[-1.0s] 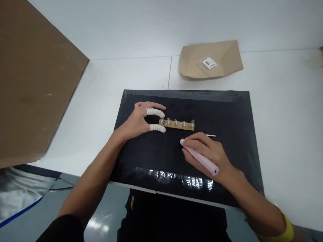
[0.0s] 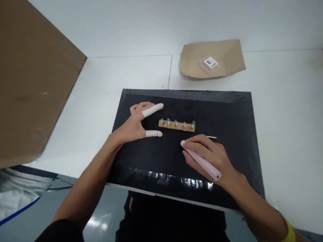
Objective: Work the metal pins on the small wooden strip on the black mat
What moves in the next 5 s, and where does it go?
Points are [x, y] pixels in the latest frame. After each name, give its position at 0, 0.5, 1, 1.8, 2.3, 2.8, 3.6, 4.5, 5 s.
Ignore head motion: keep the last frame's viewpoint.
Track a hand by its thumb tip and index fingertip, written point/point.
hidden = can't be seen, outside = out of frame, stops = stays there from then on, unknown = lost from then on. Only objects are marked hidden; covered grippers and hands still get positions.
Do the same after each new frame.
pink pen-shaped tool: [201, 161] [223, 151] [233, 134] [216, 131] hidden hidden [238, 138] [229, 143] [222, 147]
left hand: [163, 137]/[164, 107] [147, 118]/[114, 85] [148, 117]/[141, 88] [146, 125]/[146, 102] [145, 123]/[138, 98] [152, 130]/[147, 100] [168, 129]/[161, 104] [171, 129]/[170, 121] [172, 135]/[172, 116]
right hand: [186, 151]/[183, 146] [202, 136]/[202, 132] [212, 129]/[212, 126] [206, 134]/[203, 128] unknown

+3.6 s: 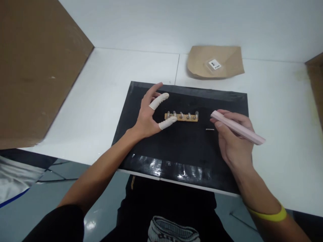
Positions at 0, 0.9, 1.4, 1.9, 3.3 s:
pink pen-shaped tool: [237, 127] [229, 131] [223, 135] [226, 134] [227, 133]
left hand: [175, 120]/[172, 96] [176, 121]/[175, 114] [177, 126]/[178, 109] [183, 121]/[180, 114] [180, 118]/[181, 118]
right hand: [214, 123]/[225, 117] [206, 131]/[211, 125] [202, 133]/[206, 129] [205, 132]/[208, 128] [206, 131]/[210, 126]

